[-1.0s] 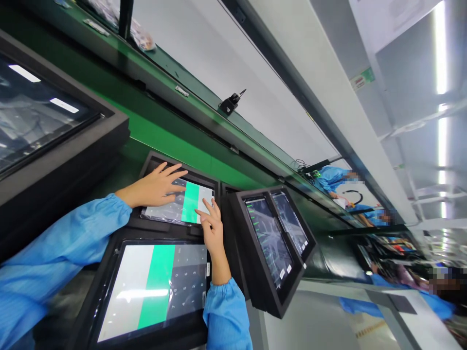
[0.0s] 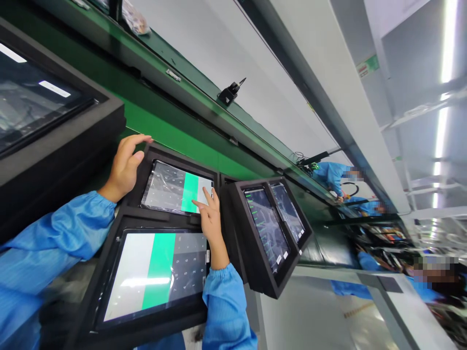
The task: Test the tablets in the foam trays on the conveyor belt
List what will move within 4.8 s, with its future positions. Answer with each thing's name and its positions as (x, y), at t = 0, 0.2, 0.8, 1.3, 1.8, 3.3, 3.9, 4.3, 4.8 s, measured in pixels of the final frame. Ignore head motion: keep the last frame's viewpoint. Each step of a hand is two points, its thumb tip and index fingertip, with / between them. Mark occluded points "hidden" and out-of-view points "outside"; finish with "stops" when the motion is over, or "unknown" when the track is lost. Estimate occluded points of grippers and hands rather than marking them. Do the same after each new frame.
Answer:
left hand: (140, 153)/(149, 141) (126, 159)/(138, 147) (111, 238)/(131, 220) (109, 253)/(130, 238) (106, 257)/(127, 236) (96, 247)/(118, 234) (92, 247)/(116, 233) (123, 216)/(140, 209) (152, 204)/(160, 200)
right hand: (199, 205)/(189, 203) (197, 205)/(187, 203) (208, 269)/(220, 247) (166, 267)/(157, 253) (166, 263)/(157, 248) (159, 275)/(158, 249) (166, 260)/(161, 239) (174, 269)/(166, 249) (181, 297)/(171, 283)

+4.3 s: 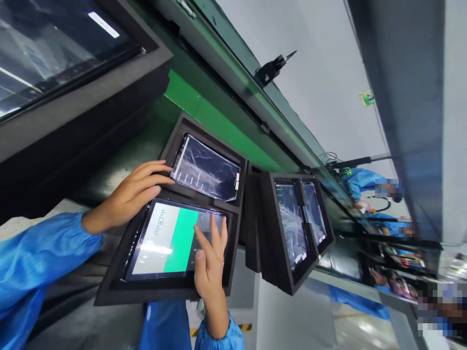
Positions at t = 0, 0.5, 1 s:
left hand: (158, 188)/(173, 184) (184, 182)/(189, 178) (181, 175)/(188, 166)
right hand: (198, 248)/(192, 228) (203, 275)/(194, 259) (160, 288)/(154, 264)

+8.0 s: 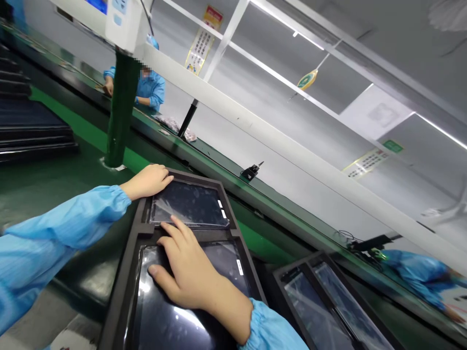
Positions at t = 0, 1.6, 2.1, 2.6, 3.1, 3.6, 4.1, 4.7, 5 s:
left hand: (173, 181)/(166, 179) (164, 241)/(178, 244) unknown
right hand: (151, 272)/(157, 245) (232, 200)/(226, 195) (225, 201)/(221, 195) (221, 204)/(217, 196) (220, 205)/(215, 198) (222, 204)/(217, 197) (225, 204)/(220, 196) (226, 207)/(218, 202) (233, 215)/(221, 211)

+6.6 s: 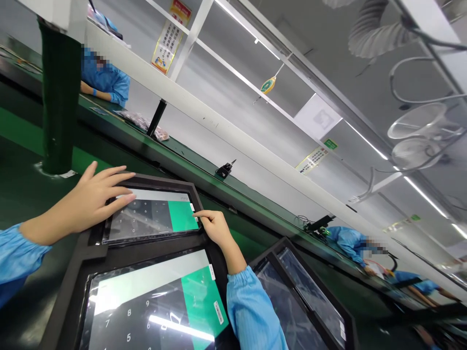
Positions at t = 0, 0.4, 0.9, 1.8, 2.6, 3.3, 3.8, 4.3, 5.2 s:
left hand: (131, 198)/(133, 196) (136, 200)/(135, 171) (134, 199)/(138, 176) unknown
right hand: (204, 218)/(191, 216) (202, 218)/(189, 214) (200, 218)/(188, 214) (225, 304)/(206, 294) (220, 305)/(201, 292) (212, 289)/(221, 253) (209, 294)/(218, 252) (213, 291)/(225, 248) (209, 302)/(227, 248)

